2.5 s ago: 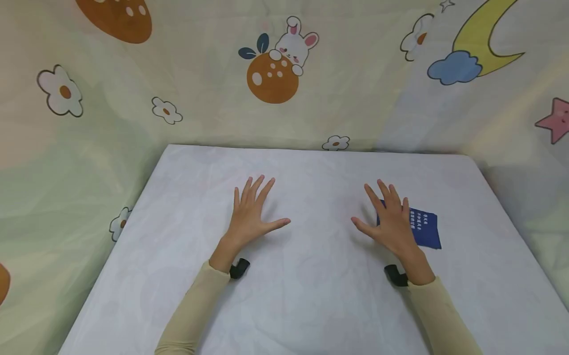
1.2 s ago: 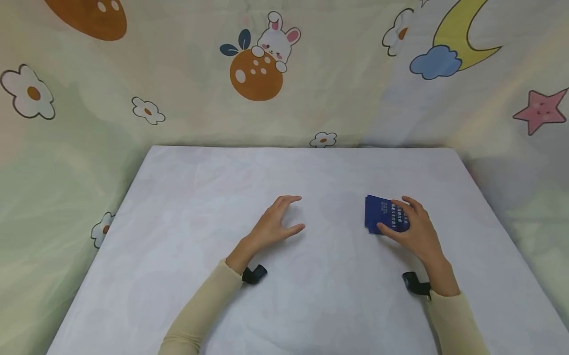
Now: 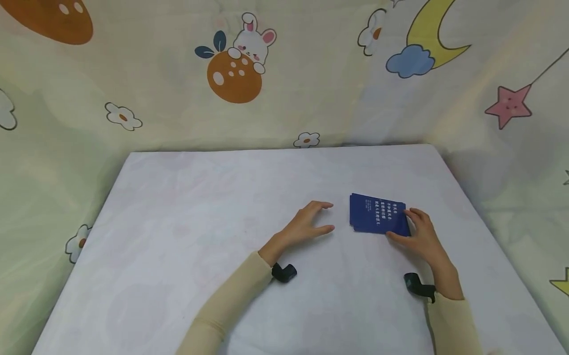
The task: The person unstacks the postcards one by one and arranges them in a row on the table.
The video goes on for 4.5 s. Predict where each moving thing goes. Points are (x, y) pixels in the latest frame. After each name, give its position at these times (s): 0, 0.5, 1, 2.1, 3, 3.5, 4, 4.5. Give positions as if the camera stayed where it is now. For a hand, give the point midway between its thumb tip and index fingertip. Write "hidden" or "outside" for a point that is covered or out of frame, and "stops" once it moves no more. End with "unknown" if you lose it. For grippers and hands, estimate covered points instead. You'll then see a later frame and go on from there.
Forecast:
blue postcard with small white text: (380, 215) (381, 215) (380, 215) (380, 210) (368, 205) (358, 206) (343, 204) (322, 202)
left hand: (336, 218) (355, 223) (355, 225) (355, 218) (347, 208) (337, 208) (322, 207) (303, 206)
right hand: (401, 224) (403, 224) (404, 224) (411, 215) (396, 215) (387, 216) (372, 216) (352, 213)

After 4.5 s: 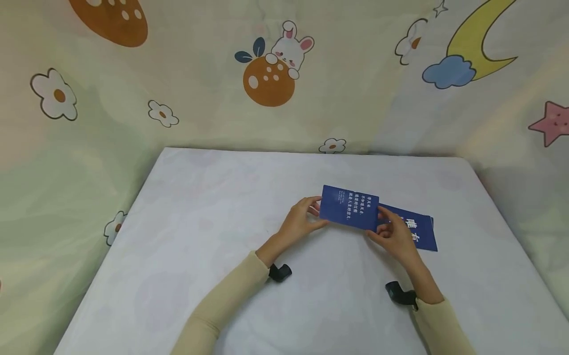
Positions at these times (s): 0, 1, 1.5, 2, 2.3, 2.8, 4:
blue postcard with small white text: (349, 208) (299, 205) (277, 206) (262, 203) (252, 203) (234, 200) (214, 206)
left hand: (328, 211) (277, 211) (256, 212) (242, 212) (231, 212) (212, 209) (192, 214)
right hand: (378, 221) (328, 215) (305, 214) (291, 209) (280, 209) (259, 204) (240, 210)

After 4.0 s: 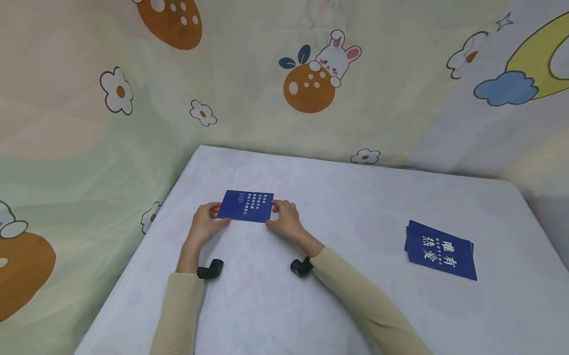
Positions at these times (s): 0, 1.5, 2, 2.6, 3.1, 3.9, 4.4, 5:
left hand: (224, 213) (224, 200) (245, 201) (277, 212) (301, 223) (329, 233) (343, 235) (358, 236)
right hand: (271, 212) (273, 220) (289, 223) (314, 219) (343, 219) (392, 231) (429, 244) (477, 256)

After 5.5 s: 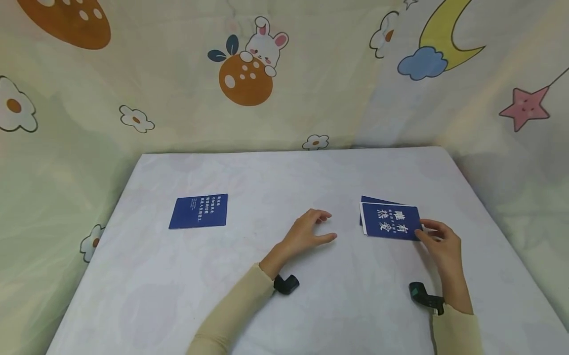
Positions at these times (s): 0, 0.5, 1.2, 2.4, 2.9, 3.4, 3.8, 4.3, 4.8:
blue postcard with large white characters: (392, 222) (393, 221) (393, 222) (392, 220) (389, 219) (379, 216) (366, 215) (345, 211) (325, 211)
left hand: (336, 228) (357, 230) (368, 230) (367, 229) (365, 226) (357, 222) (344, 221) (322, 218) (301, 219)
right hand: (426, 227) (426, 228) (425, 231) (427, 230) (423, 229) (407, 229) (397, 228) (374, 223) (354, 221)

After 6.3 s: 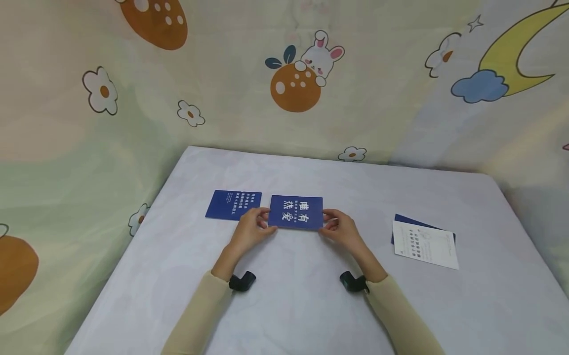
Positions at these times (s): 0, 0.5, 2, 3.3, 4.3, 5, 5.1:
blue postcard with large white characters: (296, 212) (285, 210) stops
white postcard with dark text: (425, 245) (425, 245) (425, 245) (425, 245) (425, 245) (442, 239) (442, 239)
left hand: (274, 220) (263, 218) (268, 208) (320, 226) (361, 238) (389, 251) (392, 252)
right hand: (324, 222) (312, 219) (316, 221) (368, 224) (433, 236) (451, 249) (454, 251)

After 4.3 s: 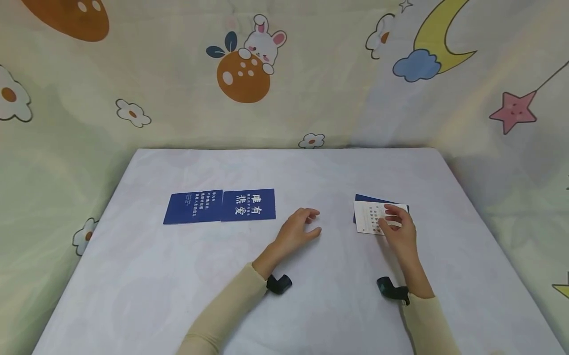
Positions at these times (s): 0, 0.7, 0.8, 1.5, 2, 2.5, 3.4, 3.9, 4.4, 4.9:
white postcard with dark text: (383, 218) (383, 219) (383, 219) (385, 219) (384, 218) (380, 214) (353, 213) (334, 209) (317, 206) (305, 204)
left hand: (322, 223) (349, 233) (351, 233) (363, 236) (361, 237) (356, 229) (328, 223) (309, 221) (294, 219) (282, 218)
right hand: (386, 213) (403, 223) (406, 224) (418, 230) (416, 230) (411, 227) (382, 225) (362, 221) (347, 215) (334, 213)

